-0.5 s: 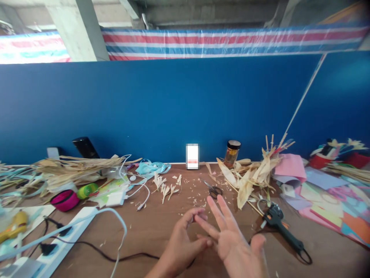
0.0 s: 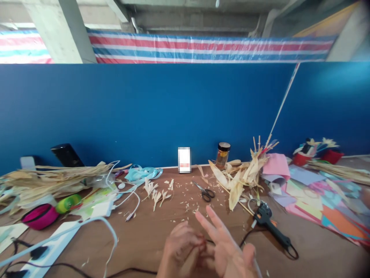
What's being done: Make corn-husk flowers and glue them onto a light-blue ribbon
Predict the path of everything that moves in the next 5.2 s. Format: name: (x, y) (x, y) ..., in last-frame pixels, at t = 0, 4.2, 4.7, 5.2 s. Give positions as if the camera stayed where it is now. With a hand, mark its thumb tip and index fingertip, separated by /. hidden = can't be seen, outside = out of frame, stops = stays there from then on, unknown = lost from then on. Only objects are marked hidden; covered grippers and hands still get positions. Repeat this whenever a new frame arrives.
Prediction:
left hand: (202, 245)/(206, 250) (186, 215)/(188, 216) stops

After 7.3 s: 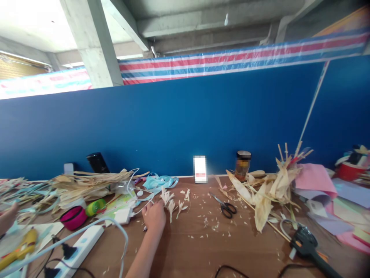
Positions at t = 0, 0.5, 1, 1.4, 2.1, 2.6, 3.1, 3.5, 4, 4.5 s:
thin wire stem: hidden hidden hidden hidden hidden hidden (346, 224) (338, 220) hidden hidden
left hand: (161, 207)/(165, 207) (168, 211)/(171, 205) (170, 209)/(174, 202) (209, 230)/(214, 221) (211, 235)/(219, 229) (212, 237)/(220, 231) (212, 237)/(219, 232) stops

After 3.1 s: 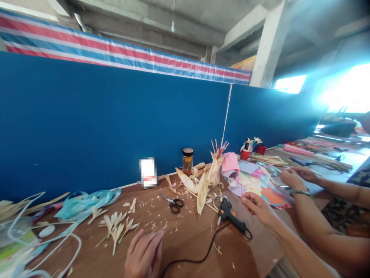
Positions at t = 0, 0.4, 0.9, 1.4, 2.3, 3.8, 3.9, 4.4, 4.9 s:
thin wire stem: (241, 189) (238, 188) hidden hidden hidden (138, 249) (136, 249) (131, 246) hidden
left hand: (157, 243)/(164, 234) (157, 243)/(163, 234) (157, 244)/(164, 235) (156, 246)/(165, 236) (158, 247)/(166, 237) (135, 225)/(137, 221) (134, 225)/(136, 222) (132, 227)/(136, 224) (134, 227)/(139, 226)
right hand: (241, 199)/(243, 202) (237, 197)/(239, 201) (245, 204)/(246, 208) (246, 206)/(246, 210) unknown

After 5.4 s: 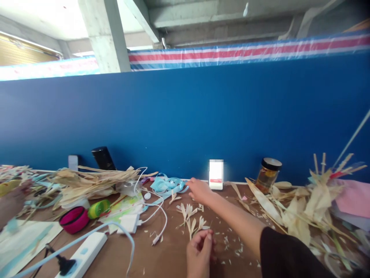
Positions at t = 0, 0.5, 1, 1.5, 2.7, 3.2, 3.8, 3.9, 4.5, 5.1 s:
light-blue ribbon: (168, 185) (165, 185) (179, 176) (215, 177) (264, 263) outside outside outside (271, 270) (272, 270)
left hand: (211, 232)/(213, 232) (207, 229)/(209, 230) (211, 232)/(212, 232) (213, 233)/(213, 233) (226, 245)/(227, 247) outside (242, 274)/(245, 277) (239, 264)/(241, 266) (220, 241)/(220, 237) (223, 243)/(223, 240)
right hand: (191, 193)/(187, 186) (177, 189)/(177, 184) (187, 176)/(187, 178) (223, 169)/(221, 169) outside/(279, 269) (221, 233)/(213, 218) (225, 216)/(219, 201) (237, 219)/(231, 206) (245, 210)/(251, 216) (250, 206)/(248, 199)

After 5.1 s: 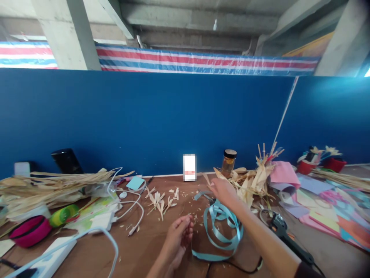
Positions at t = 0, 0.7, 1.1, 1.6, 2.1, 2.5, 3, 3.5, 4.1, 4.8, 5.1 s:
left hand: (191, 218)/(191, 217) (190, 218)/(191, 217) (188, 217)/(186, 210) (190, 218)/(186, 208) (198, 222)/(196, 212) (199, 221)/(199, 216) (198, 221)/(198, 213) stops
right hand: (213, 188)/(213, 183) (203, 197)/(200, 197) (203, 208)/(202, 212) (206, 209)/(205, 213) (201, 214)/(201, 219) stops

